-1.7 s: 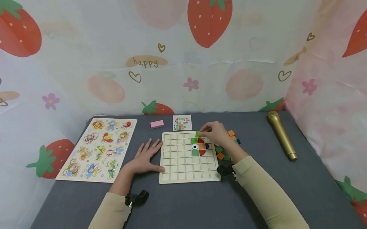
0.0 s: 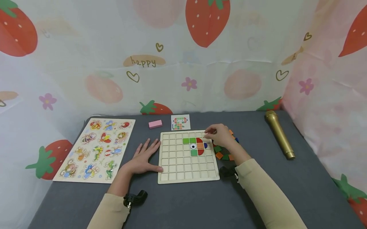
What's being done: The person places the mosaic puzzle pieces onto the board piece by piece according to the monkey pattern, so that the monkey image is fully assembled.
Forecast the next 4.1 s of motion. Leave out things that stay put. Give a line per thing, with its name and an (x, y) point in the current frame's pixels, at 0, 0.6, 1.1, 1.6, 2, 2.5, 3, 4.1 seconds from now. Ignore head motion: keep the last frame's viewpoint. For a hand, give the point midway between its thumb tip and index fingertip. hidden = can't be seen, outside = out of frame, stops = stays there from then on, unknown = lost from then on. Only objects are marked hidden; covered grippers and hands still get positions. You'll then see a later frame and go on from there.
light green square tile: (223, 138) (223, 138) (223, 138) (225, 136) (220, 132) (206, 133) (194, 133) (179, 141)
right hand: (201, 133) (217, 135) (218, 136) (220, 136) (215, 132) (203, 130) (191, 131) (177, 139)

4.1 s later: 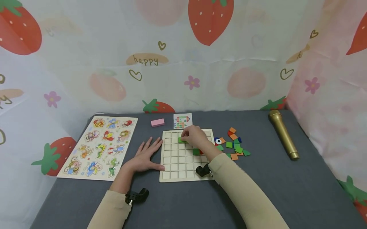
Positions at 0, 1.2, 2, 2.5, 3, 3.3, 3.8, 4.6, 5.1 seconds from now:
red quarter-circle tile: (230, 134) hidden (230, 133) (227, 132) (225, 131) (223, 131) (211, 131) (187, 132) (176, 136)
right hand: (179, 138) (209, 130) (225, 131) (221, 131) (220, 133) (217, 129) (208, 128) (186, 129) (175, 133)

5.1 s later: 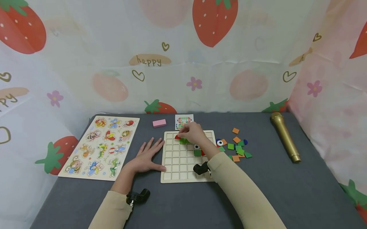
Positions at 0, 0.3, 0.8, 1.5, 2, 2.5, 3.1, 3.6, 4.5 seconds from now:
orange square tile: (236, 130) (236, 130) (236, 130) (236, 130) (236, 130) (236, 131) (235, 131) (236, 132) (216, 132)
right hand: (177, 133) (175, 136) (173, 138) (183, 131) (200, 127) (216, 127) (228, 129) (229, 130) (211, 131)

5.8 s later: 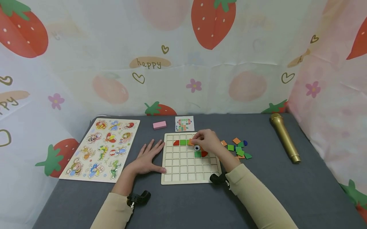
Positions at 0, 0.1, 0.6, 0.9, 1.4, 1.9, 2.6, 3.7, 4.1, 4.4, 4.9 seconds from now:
orange square tile: (191, 142) (190, 142) (184, 145) (180, 147) (176, 146) stops
right hand: (189, 140) (188, 140) (183, 142) (179, 142) (174, 143) (174, 146) (191, 140) (220, 135) (228, 135) (234, 136) (238, 140)

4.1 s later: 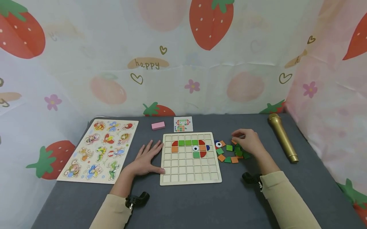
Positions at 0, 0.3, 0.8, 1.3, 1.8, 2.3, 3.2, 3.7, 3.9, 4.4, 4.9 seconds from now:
dark blue semicircle tile: hidden hidden (244, 143) (245, 142) (242, 138) (232, 140) (206, 142) (192, 143) (186, 143) (175, 147) (168, 150)
right hand: (227, 135) (232, 137) (237, 140) (237, 142) (234, 137) (225, 138) (202, 141) (189, 141) (185, 142) (173, 142) (166, 145)

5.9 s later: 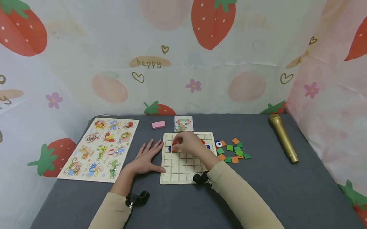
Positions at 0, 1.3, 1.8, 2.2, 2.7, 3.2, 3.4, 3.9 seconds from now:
round white eye tile: (218, 144) hidden (219, 144) (220, 142) (209, 142) (194, 144) (187, 146) (182, 148)
right hand: (172, 143) (209, 139) (214, 141) (215, 140) (204, 138) (192, 141) (186, 142) (180, 145)

